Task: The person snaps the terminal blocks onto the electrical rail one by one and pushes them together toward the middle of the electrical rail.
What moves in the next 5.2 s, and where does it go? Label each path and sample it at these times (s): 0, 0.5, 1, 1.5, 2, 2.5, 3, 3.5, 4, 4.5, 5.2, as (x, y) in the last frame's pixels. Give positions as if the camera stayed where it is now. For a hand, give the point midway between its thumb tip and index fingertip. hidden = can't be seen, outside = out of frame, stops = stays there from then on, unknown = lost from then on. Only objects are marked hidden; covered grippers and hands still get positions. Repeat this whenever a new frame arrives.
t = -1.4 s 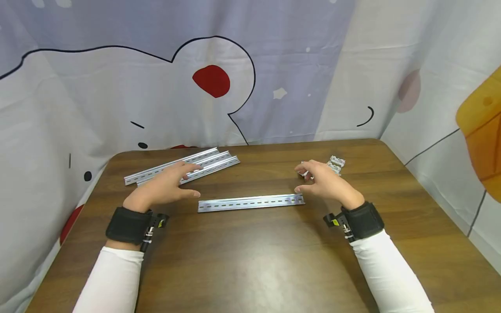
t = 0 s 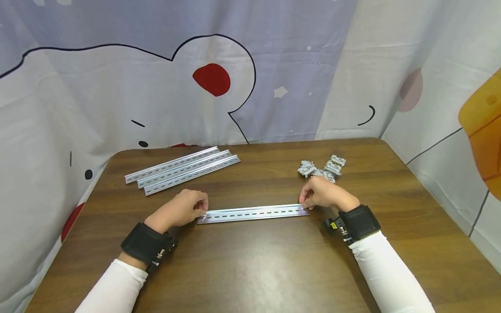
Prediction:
gray terminal block: (305, 170) (305, 170) (303, 171) (304, 172) (306, 179) (310, 186) (310, 199) (309, 206) stops
left hand: (203, 210) (209, 206) (221, 234) unknown
right hand: (301, 204) (305, 166) (301, 170) (303, 173) (307, 180) (307, 182) (306, 193) (304, 199) stops

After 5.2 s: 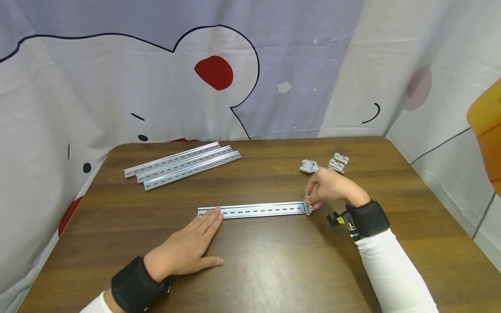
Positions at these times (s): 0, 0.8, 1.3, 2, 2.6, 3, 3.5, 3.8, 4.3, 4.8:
gray terminal block: (308, 206) (301, 206) (290, 207) (274, 206) (250, 208) stops
right hand: (303, 198) (299, 199) (286, 201) (268, 201) (246, 202) (243, 202) (243, 202) (244, 201) (254, 189) (280, 165)

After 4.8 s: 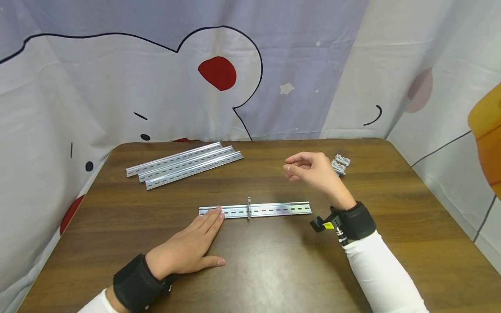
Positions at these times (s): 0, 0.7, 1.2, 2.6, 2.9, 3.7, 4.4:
gray terminal block: (339, 166) (337, 165) (335, 164) (334, 165) (334, 165) (326, 168) (314, 179)
right hand: (282, 166) (325, 156) (329, 169) (325, 173) (325, 172) (320, 165) (309, 174)

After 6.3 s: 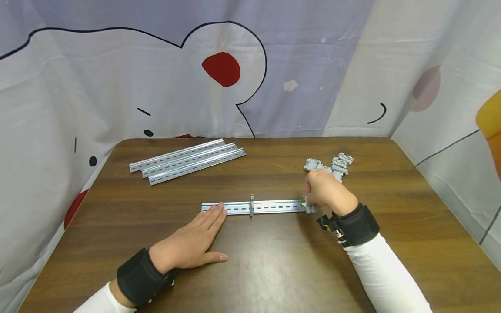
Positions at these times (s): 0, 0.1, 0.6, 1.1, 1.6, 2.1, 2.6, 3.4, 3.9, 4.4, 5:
gray terminal block: (309, 204) (309, 204) (308, 205) (307, 206) (308, 206) (307, 204) (305, 203) (289, 204) (275, 204) (265, 204) (256, 205)
right hand: (306, 199) (306, 199) (308, 197) (303, 191) (302, 198) (305, 200) (303, 199) (286, 199) (273, 200) (264, 201) (254, 201)

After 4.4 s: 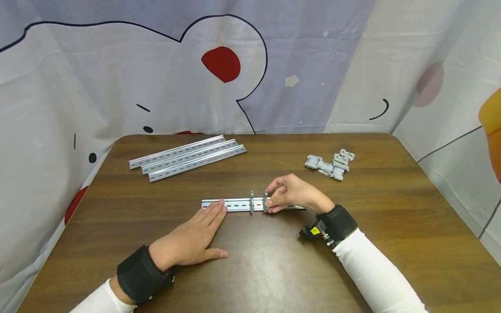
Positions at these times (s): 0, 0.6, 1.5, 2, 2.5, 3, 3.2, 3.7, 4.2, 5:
gray terminal block: (265, 202) (257, 202) stops
right hand: (265, 198) (255, 198) (252, 199) (256, 194) (268, 185) (285, 172) (296, 165) (320, 155) (330, 160) (334, 166)

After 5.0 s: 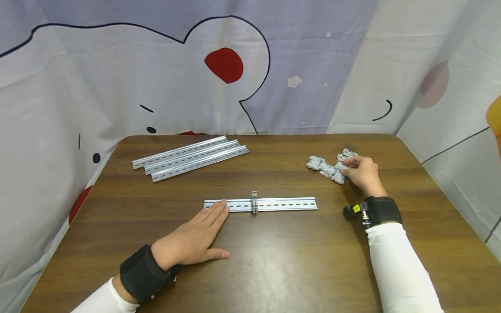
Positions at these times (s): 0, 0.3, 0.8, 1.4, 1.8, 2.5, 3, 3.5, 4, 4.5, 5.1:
gray terminal block: (342, 166) (342, 166) (341, 167) (336, 171) (328, 180) (320, 200) (315, 203) stops
right hand: (337, 167) (338, 166) (336, 166) (329, 166) (323, 176) (315, 194) (311, 196) (313, 191) (313, 187) (312, 188) (309, 190)

